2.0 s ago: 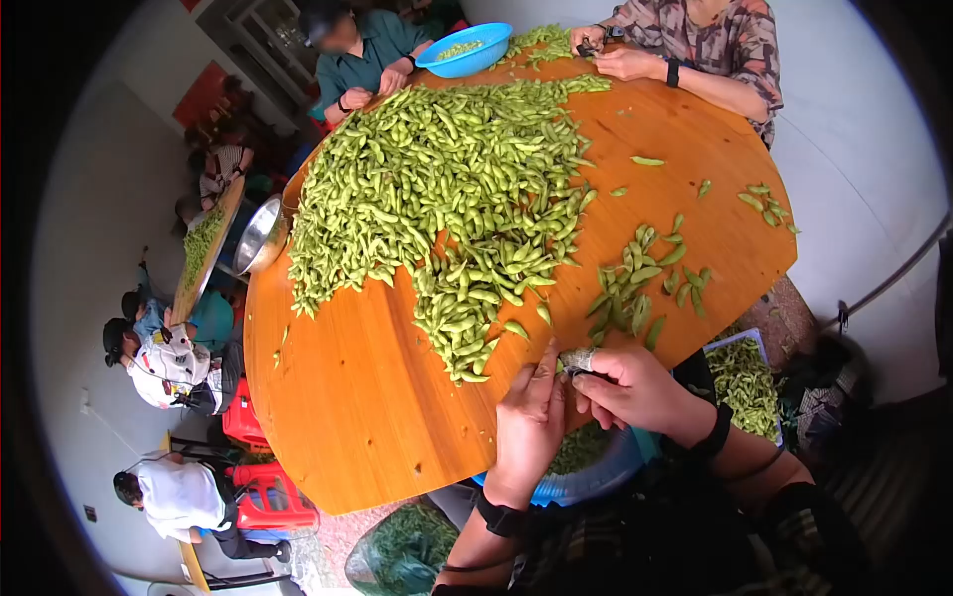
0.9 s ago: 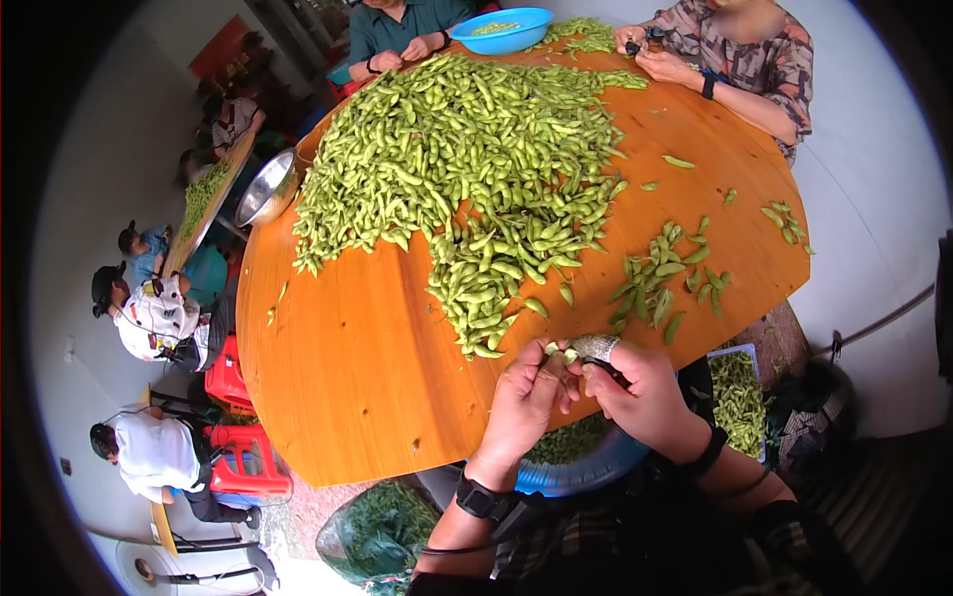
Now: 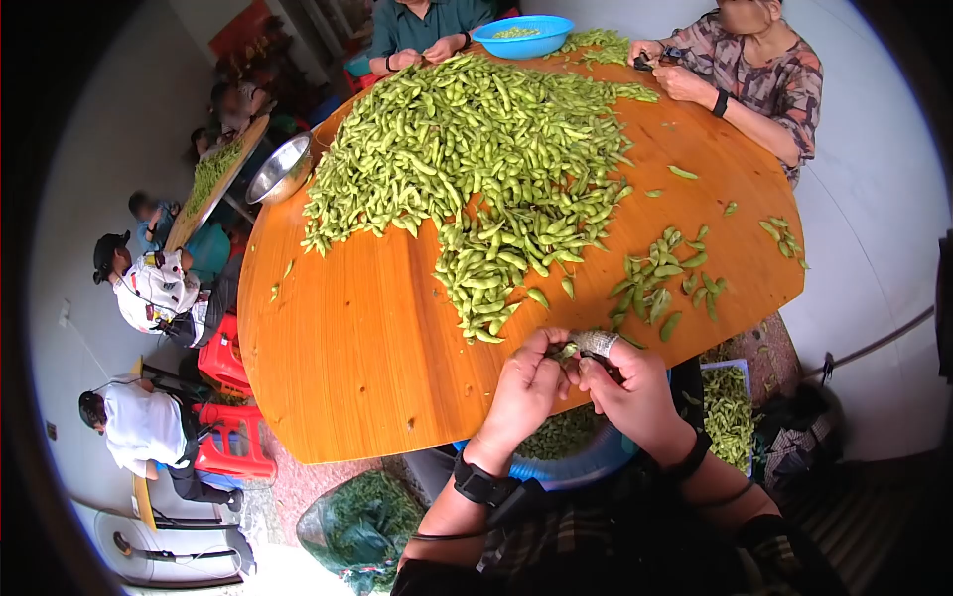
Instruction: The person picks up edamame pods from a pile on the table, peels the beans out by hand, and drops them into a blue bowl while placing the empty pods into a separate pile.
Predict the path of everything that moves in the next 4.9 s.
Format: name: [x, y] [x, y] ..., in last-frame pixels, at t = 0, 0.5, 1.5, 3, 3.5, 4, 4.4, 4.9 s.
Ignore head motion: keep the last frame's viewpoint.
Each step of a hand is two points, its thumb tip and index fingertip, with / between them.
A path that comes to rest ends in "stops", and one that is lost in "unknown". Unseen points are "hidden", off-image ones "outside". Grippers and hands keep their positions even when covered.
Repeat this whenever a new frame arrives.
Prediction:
small knife with teal handle: [605, 365] [615, 373] [604, 361] [685, 284] [617, 332] [611, 340] [609, 338] [652, 314]
green edamame pod: [564, 350] [581, 359] [565, 350] [672, 281] hidden hidden hidden hidden
green edamame pod: [538, 297] [538, 297] [538, 297] [538, 297] [574, 319] [583, 328] [583, 330] [629, 300]
left hand: [556, 356]/[568, 341] [586, 368]/[585, 352] [569, 351]/[575, 346] [536, 355]/[548, 328] [572, 330]/[579, 316] [581, 348]/[580, 323] [571, 337]/[581, 323] [569, 395]/[572, 374]
right hand: [584, 367]/[574, 351] [599, 377]/[588, 365] [587, 365]/[580, 354] [684, 289]/[673, 273] [605, 338]/[593, 343] [601, 347]/[599, 358] [598, 346]/[589, 349] [643, 322]/[637, 307]

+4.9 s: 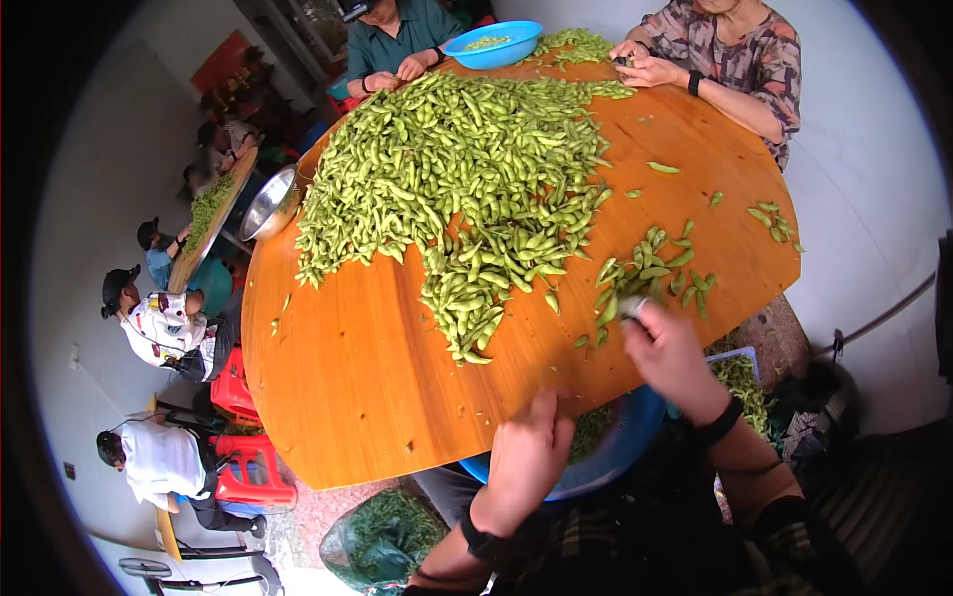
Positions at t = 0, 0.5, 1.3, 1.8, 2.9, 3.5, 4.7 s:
small knife with teal handle: [637, 320] [675, 294] [589, 358] [589, 360] [586, 356] [579, 381] [606, 353]
green edamame pod: hidden [467, 318] [561, 343] [558, 351] [554, 359] [545, 367] hidden
left hand: [556, 410]/[557, 390] [485, 346]/[482, 332] [554, 370]/[560, 333] [558, 370]/[560, 344] [541, 354]/[558, 341] [532, 362]/[556, 349] [552, 369]/[545, 351]
right hand: [628, 330]/[621, 315] [671, 300]/[672, 297] [578, 365]/[577, 380] [578, 369]/[571, 377] [574, 366]/[567, 372] [564, 383]/[561, 372] [600, 360]/[580, 356]

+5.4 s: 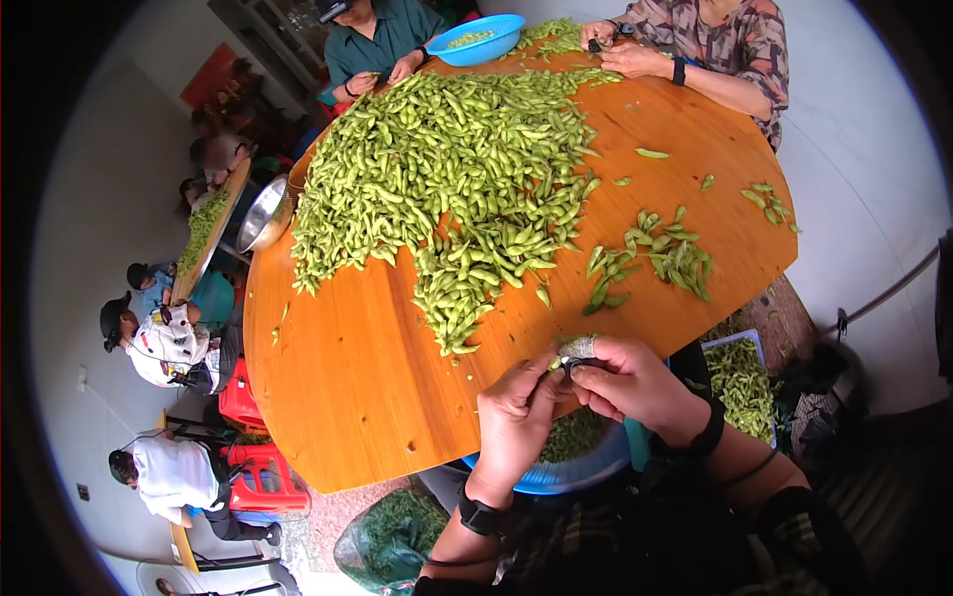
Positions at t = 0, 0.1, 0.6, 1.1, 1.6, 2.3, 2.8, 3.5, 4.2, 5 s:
small knife with teal handle: [587, 364] [587, 361] [583, 380] [579, 373] [648, 288] [575, 360] [574, 377] [569, 383] [569, 376] [650, 295]
green edamame pod: [557, 362] [556, 361] [546, 369] [545, 366] [621, 279] hidden hidden hidden hidden hidden
green edamame pod: hidden hidden hidden hidden hidden hidden [538, 370] [544, 374] [549, 378] [631, 286]
left hand: [557, 379]/[559, 349] [555, 376]/[557, 347] [531, 369]/[543, 360] [537, 375]/[547, 362] [541, 434]/[554, 424] [505, 369]/[499, 361] [535, 379]/[526, 358] [550, 403]/[532, 362] [532, 381]/[547, 362] [468, 352]/[465, 343]
right hand: [576, 374]/[573, 382] [578, 373]/[571, 378] [577, 382]/[555, 362] [571, 372]/[550, 357] [644, 293]/[631, 280] [575, 370]/[565, 353] [565, 383]/[552, 380] [564, 391]/[552, 387] [562, 387]/[554, 390] [644, 299]/[634, 297]

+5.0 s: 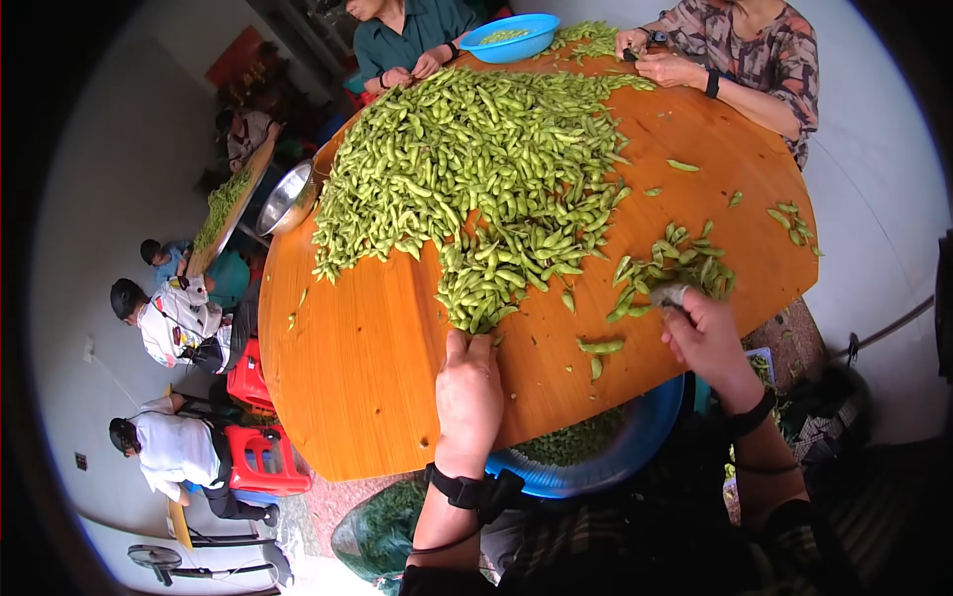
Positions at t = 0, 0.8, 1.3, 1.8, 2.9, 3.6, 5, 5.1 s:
small knife with teal handle: [675, 308] [601, 388] [605, 376] [609, 382] [613, 379] [607, 391] [603, 372] [604, 375]
green edamame pod: [476, 328] [575, 374] [577, 379] [579, 365] [592, 382] [585, 404] hidden hidden
left hand: [490, 353]/[488, 343] [565, 393]/[567, 358] [556, 379]/[576, 367] [575, 373]/[577, 352] [587, 395]/[582, 386] [568, 414]/[571, 400] [567, 378]/[568, 351] [572, 381]/[571, 347]
right hand: [668, 312]/[658, 310] [591, 397]/[594, 409] [598, 389]/[592, 394] [596, 392]/[587, 388] [593, 388]/[600, 385] [589, 408]/[601, 414] [596, 381]/[592, 394] [597, 384]/[596, 397]

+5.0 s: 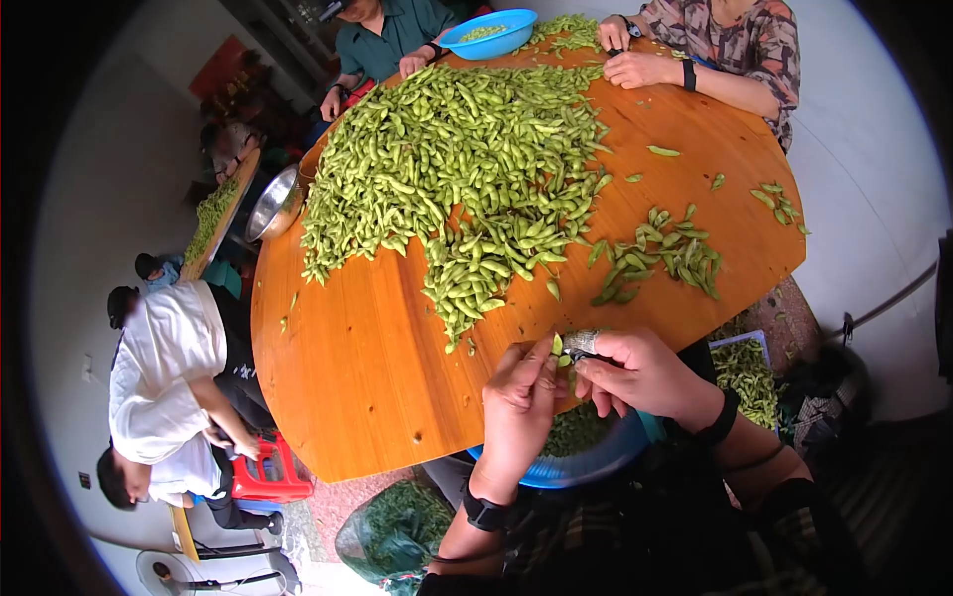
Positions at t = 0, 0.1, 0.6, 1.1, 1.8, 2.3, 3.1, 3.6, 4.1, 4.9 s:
small knife with teal handle: [590, 356] [591, 358] [593, 368] [591, 363] [578, 364] [578, 361] [675, 272] [680, 257] [623, 304] [608, 316]
green edamame pod: [558, 349] [562, 350] [565, 356] [557, 370] [545, 361] [548, 361] [658, 260] hidden hidden hidden
green edamame pod: [552, 289] [552, 289] [552, 289] [552, 289] [552, 289] [552, 289] [552, 289] [544, 273] [577, 295] [583, 303]
left hand: [555, 365]/[554, 337] [559, 367]/[556, 333] [562, 378]/[560, 342] [539, 371]/[554, 353] [542, 362]/[559, 338] [540, 377]/[559, 352] [560, 439]/[563, 415] [554, 308]/[563, 280] [570, 297]/[583, 278] [584, 319]/[582, 294]
right hand: [583, 365]/[581, 379] [584, 368]/[584, 382] [583, 379]/[586, 391] [581, 376]/[581, 385] [569, 376]/[559, 372] [566, 374]/[556, 370] [670, 259]/[669, 271] [675, 260]/[669, 268] [616, 312]/[600, 312] [601, 323]/[590, 326]

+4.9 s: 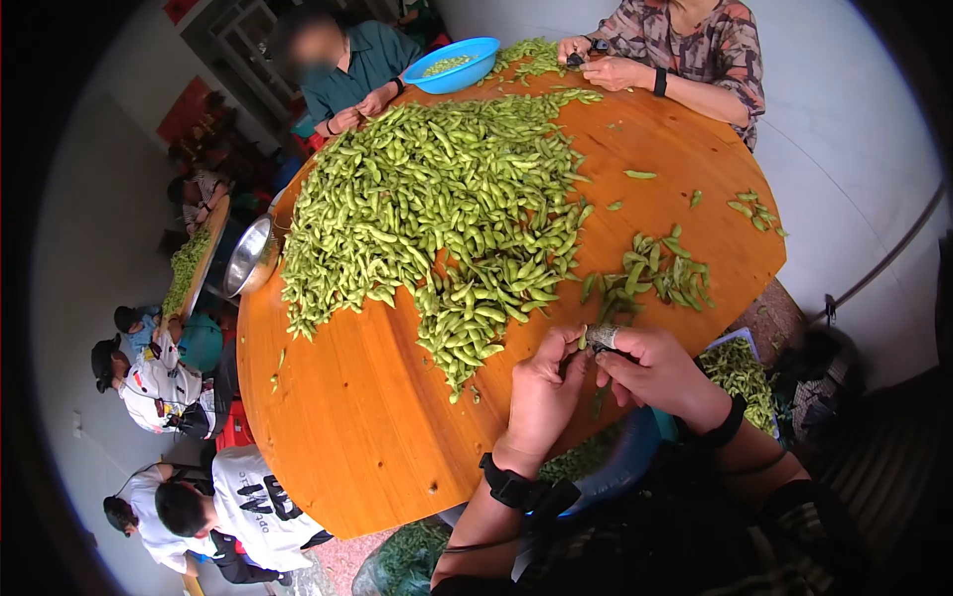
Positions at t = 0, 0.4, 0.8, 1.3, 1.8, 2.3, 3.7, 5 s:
small knife with teal handle: [610, 352] [606, 358] [614, 353] [611, 369] [606, 396] [609, 412] [606, 366] [602, 386]
green edamame pod: [582, 340] [581, 345] [588, 345] [576, 355] [570, 383] [572, 406] hidden hidden
green edamame pod: hidden hidden hidden hidden hidden hidden [560, 364] [570, 395]
left hand: [585, 356]/[581, 332] [579, 361]/[578, 344] [588, 359]/[587, 346] [569, 355]/[572, 347] [558, 395]/[561, 380] [549, 416]/[552, 401] [562, 377]/[562, 358] [563, 398]/[570, 375]
right hand: [604, 359]/[594, 363] [599, 367]/[591, 370] [606, 360]/[592, 357] [602, 377]/[594, 372] [594, 405]/[590, 397] [596, 424]/[592, 426] [598, 370]/[594, 377] [594, 398]/[589, 409]

